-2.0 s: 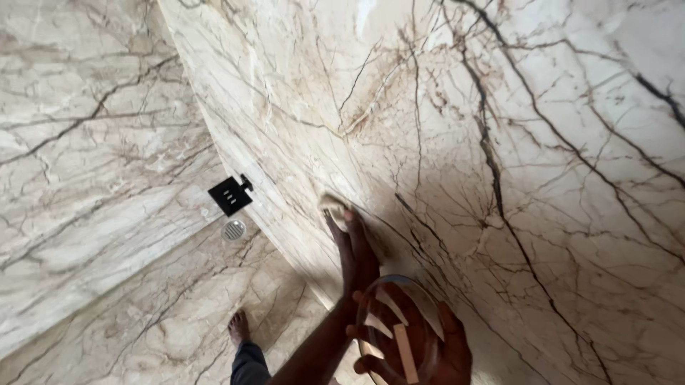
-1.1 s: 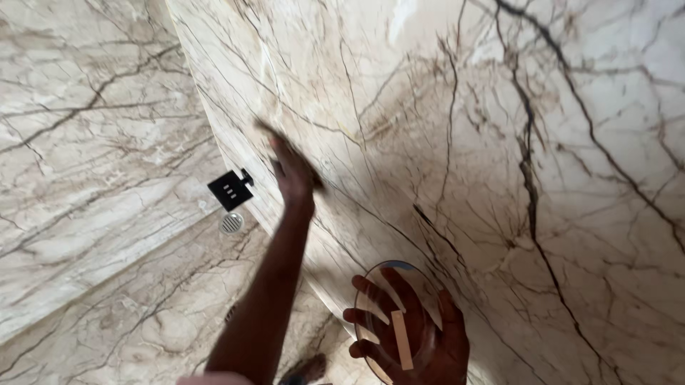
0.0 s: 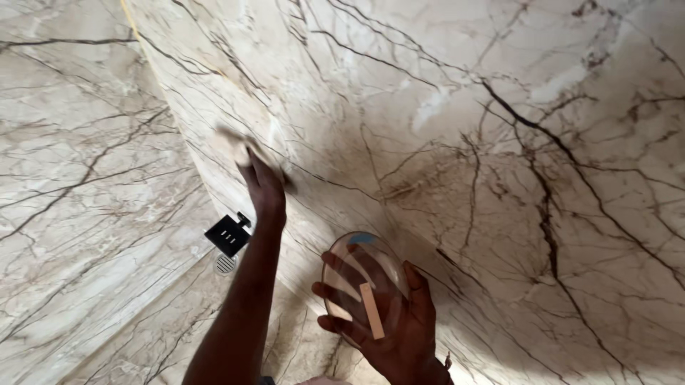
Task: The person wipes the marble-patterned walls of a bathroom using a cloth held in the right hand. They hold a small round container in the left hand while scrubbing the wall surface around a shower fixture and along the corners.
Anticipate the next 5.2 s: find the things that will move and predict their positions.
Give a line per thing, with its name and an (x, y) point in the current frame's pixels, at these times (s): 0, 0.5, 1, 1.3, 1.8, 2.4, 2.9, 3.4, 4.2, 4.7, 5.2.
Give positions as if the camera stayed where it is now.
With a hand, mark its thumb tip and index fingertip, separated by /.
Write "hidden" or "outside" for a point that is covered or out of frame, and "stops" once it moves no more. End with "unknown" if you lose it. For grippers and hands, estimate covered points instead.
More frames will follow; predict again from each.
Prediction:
beige cloth: (238, 149) (226, 126) (200, 121) (252, 174) (223, 150) (231, 168) (218, 194) (274, 207) (317, 228) (252, 185) (248, 187)
clear round plastic container: (364, 289) (327, 287) (304, 262) (282, 256) (273, 242) (258, 199) (222, 210) (223, 239) (235, 204) (225, 213) (212, 206)
left hand: (254, 155)/(240, 145) (238, 135)/(225, 126) (211, 119)/(203, 114) (255, 173)/(255, 169) (223, 147)/(230, 147) (221, 135)/(255, 153) (214, 159)/(239, 180) (229, 183)/(246, 212) (212, 158)/(254, 177) (234, 159)/(277, 189) (238, 156)/(273, 196)
right hand: (409, 260)/(344, 251) (369, 255)/(310, 244) (346, 231)/(294, 224) (319, 222)/(277, 222) (318, 199)/(263, 203) (301, 174)/(260, 175) (268, 196)/(258, 202) (242, 249)/(266, 224) (320, 239)/(324, 229) (233, 199)/(274, 181) (228, 185)/(262, 176)

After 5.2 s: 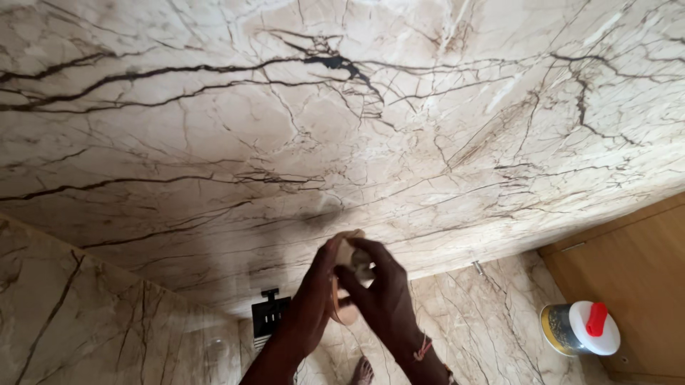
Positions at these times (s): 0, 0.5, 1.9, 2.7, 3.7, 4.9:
beige cloth: (352, 255) (420, 199) (446, 198) (450, 185) (470, 180) (458, 218)
clear round plastic container: (341, 294) (335, 262) (340, 269) (341, 266) (360, 268) (400, 267)
left hand: (327, 242)/(357, 243) (303, 228)/(337, 234) (310, 235)/(341, 243) (315, 232)/(344, 243) (334, 236)/(360, 245) (380, 238)/(398, 246)
right hand: (341, 268)/(348, 238) (410, 216)/(433, 200) (451, 206)/(466, 200) (466, 204)/(464, 190) (477, 194)/(487, 190) (467, 211)/(467, 209)

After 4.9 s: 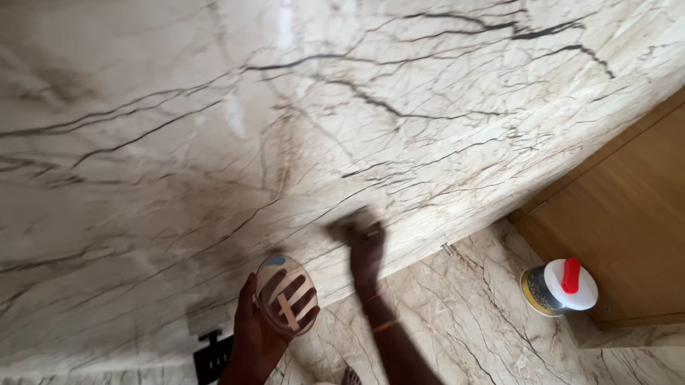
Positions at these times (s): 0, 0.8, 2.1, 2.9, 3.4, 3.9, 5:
beige cloth: (353, 225) (418, 174) (331, 213) (366, 205) (362, 201) (295, 233) (191, 382)
clear round plastic container: (286, 296) (313, 288) (290, 297) (275, 317) (250, 347) outside (241, 378)
left hand: (250, 274)/(288, 272) (277, 269)/(312, 267) (249, 289)/(286, 276) (232, 313)/(270, 294) (202, 349)/(242, 323) outside/(170, 375) (189, 364)/(217, 341)
right hand: (358, 216)/(363, 212) (407, 185)/(420, 173) (326, 223)/(334, 209) (370, 197)/(369, 193) (334, 208)/(343, 200) (280, 233)/(281, 237) outside/(201, 353)

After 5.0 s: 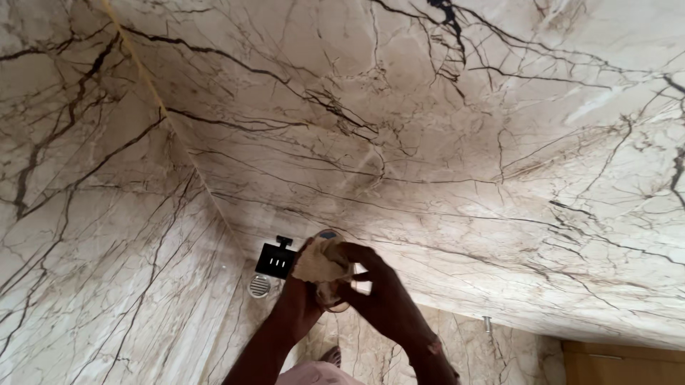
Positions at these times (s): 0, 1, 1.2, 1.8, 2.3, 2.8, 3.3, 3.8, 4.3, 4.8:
beige cloth: (321, 263) (438, 258) (547, 243) (579, 259) (606, 259) (631, 277) (646, 278) (637, 281) (645, 285) outside
clear round plastic container: (334, 289) (411, 280) (429, 272) (451, 269) (473, 277) (513, 287) (545, 283) (564, 287) (553, 286) (569, 304)
left hand: (308, 250)/(331, 249) (401, 241)/(408, 247) (424, 235)/(432, 249) (455, 229)/(462, 257) (476, 236)/(485, 267) (516, 244)/(524, 271) (548, 238)/(552, 257) (565, 245)/(571, 262) (555, 247)/(561, 263) (573, 262)/(571, 276)
right hand: (336, 285)/(337, 249) (445, 263)/(444, 245) (546, 256)/(550, 249) (600, 272)/(592, 255) (630, 279)/(611, 252) (655, 297)/(641, 274) (635, 270)/(664, 279) (647, 287)/(632, 278) (666, 290)/(632, 273) outside

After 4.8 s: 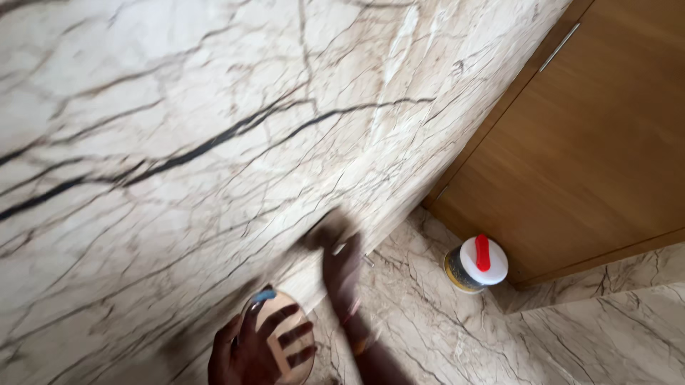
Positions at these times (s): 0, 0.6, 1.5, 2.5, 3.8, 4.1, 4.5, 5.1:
beige cloth: (332, 230) (317, 239) (357, 212) (396, 177) (444, 115) (443, 132) (481, 95) (473, 104)
clear round plastic container: (278, 336) (280, 331) (291, 336) (352, 273) (385, 218) (399, 201) (408, 195) (417, 189)
left hand: (234, 307)/(272, 291) (239, 307)/(275, 285) (250, 311)/(287, 290) (323, 244)/(353, 239) (361, 186)/(385, 198) (375, 173)/(396, 180) (383, 168)/(405, 175) (395, 160)/(416, 171)
right hand: (354, 227)/(321, 226) (318, 241)/(323, 237) (371, 207)/(359, 203) (394, 166)/(379, 182) (437, 122)/(441, 118) (443, 125)/(437, 129) (478, 89)/(477, 91) (478, 92)/(466, 100)

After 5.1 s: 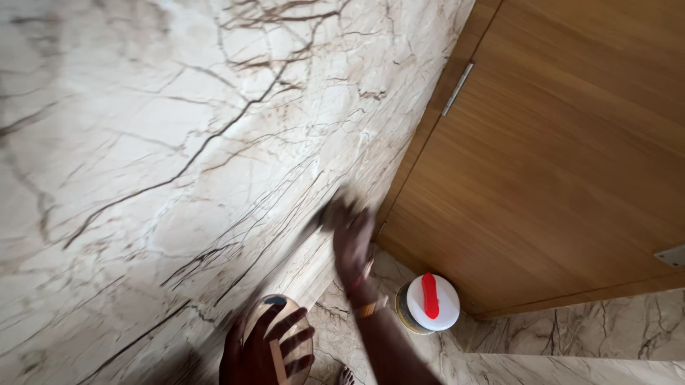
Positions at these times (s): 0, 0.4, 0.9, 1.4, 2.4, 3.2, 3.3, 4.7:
beige cloth: (342, 207) (351, 178) (355, 171) (346, 174) (349, 192) (408, 131) (386, 155) (420, 118)
clear round plastic container: (277, 342) (283, 336) (289, 329) (292, 327) (318, 294) (352, 242) (352, 240) (367, 217)
left hand: (237, 310)/(282, 304) (247, 304)/(288, 303) (254, 301)/(295, 299) (254, 302)/(294, 297) (289, 269)/(325, 273) (321, 209)/(344, 210) (324, 206)/(346, 207) (334, 193)/(364, 189)
right hand: (344, 192)/(335, 200) (343, 183)/(341, 183) (347, 176)/(356, 169) (338, 184)/(343, 180) (343, 192)/(346, 187) (398, 126)/(396, 132) (381, 151)/(382, 149) (408, 114)/(405, 122)

